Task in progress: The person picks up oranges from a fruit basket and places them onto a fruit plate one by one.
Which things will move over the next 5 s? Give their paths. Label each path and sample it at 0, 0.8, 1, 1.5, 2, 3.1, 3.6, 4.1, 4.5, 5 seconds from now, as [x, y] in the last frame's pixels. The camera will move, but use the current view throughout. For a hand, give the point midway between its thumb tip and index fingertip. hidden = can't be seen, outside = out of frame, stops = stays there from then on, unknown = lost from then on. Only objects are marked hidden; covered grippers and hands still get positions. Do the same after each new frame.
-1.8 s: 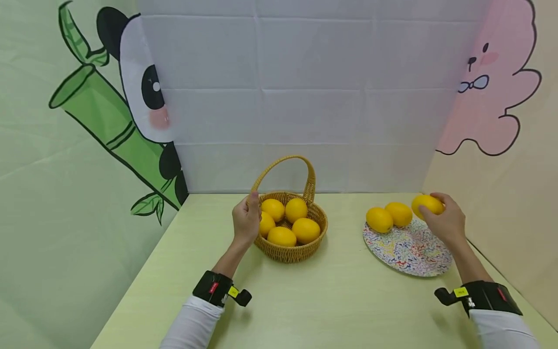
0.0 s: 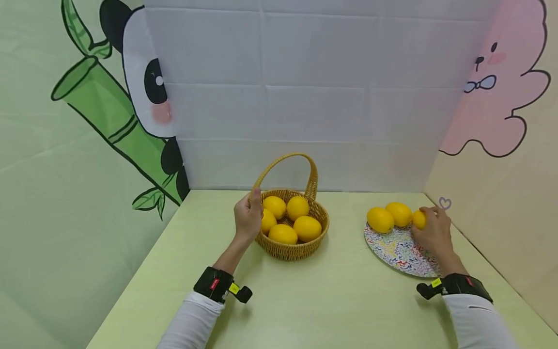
right hand: [408, 218] [409, 219] [409, 219] [410, 213] [393, 200] [315, 206] [295, 216] [284, 226] stops

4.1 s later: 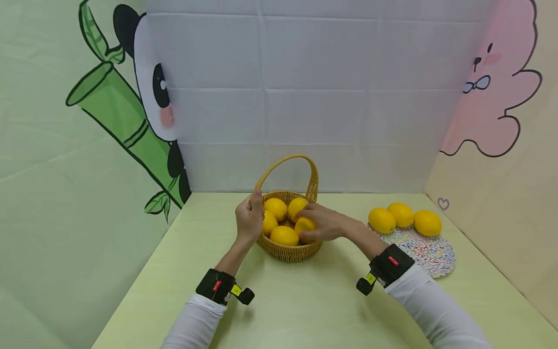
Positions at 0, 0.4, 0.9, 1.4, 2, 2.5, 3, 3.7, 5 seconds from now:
yellow citrus fruit: [307, 229] [307, 228] [307, 228] [318, 215] [318, 213] [319, 209] [325, 207] [341, 208] [409, 215]
left hand: [253, 203] [255, 202] [256, 202] [271, 192] [271, 192] [270, 193] [266, 196] [258, 203] [258, 202]
right hand: [289, 226] [291, 227] [291, 228] [302, 218] [303, 215] [304, 210] [308, 208] [325, 207] [392, 212]

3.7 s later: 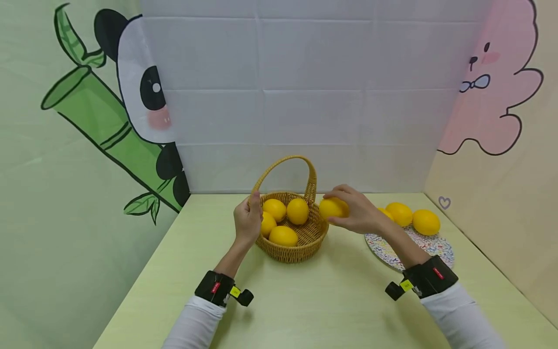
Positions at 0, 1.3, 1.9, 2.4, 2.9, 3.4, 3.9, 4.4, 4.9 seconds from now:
yellow citrus fruit: [334, 210] [406, 217] [429, 229] [434, 235] [436, 239] [437, 240] [437, 240] [437, 240] hidden
right hand: [319, 209] [388, 214] [412, 231] [417, 238] [418, 242] [419, 243] [418, 241] [414, 234] [400, 225]

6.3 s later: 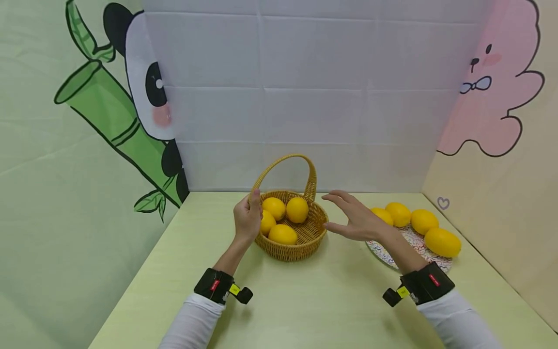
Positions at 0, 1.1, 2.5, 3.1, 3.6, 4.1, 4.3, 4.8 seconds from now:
yellow citrus fruit: [282, 235] [282, 235] [283, 234] [285, 232] [294, 227] [305, 218] [311, 215] [326, 219]
right hand: [316, 211] [274, 223] [269, 233] [271, 231] [279, 222] [290, 213] [298, 210] [313, 214]

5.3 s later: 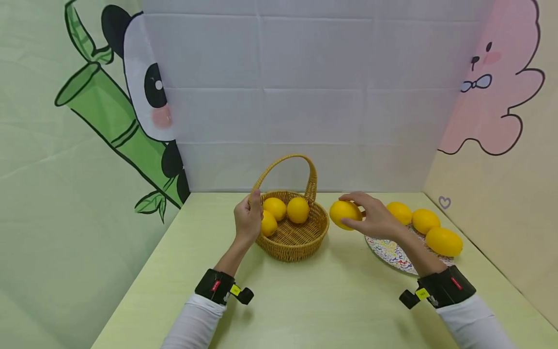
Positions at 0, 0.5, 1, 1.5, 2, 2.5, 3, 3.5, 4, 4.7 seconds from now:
yellow citrus fruit: [345, 214] [374, 210] [397, 209] [407, 219] [408, 224] [408, 229] stops
right hand: [333, 210] [361, 207] [383, 206] [393, 217] [393, 224] [391, 227] [390, 229] [390, 229] [389, 227] [377, 217]

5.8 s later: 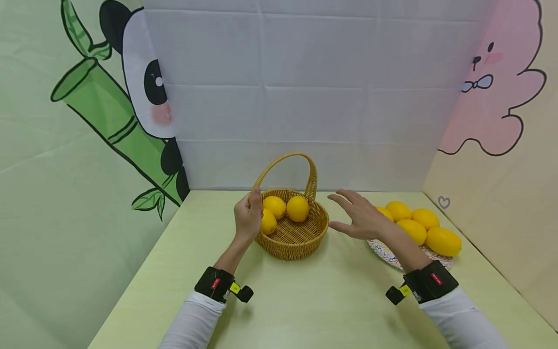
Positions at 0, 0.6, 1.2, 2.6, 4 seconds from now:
right hand: [321, 211] [294, 210] [281, 211] stops

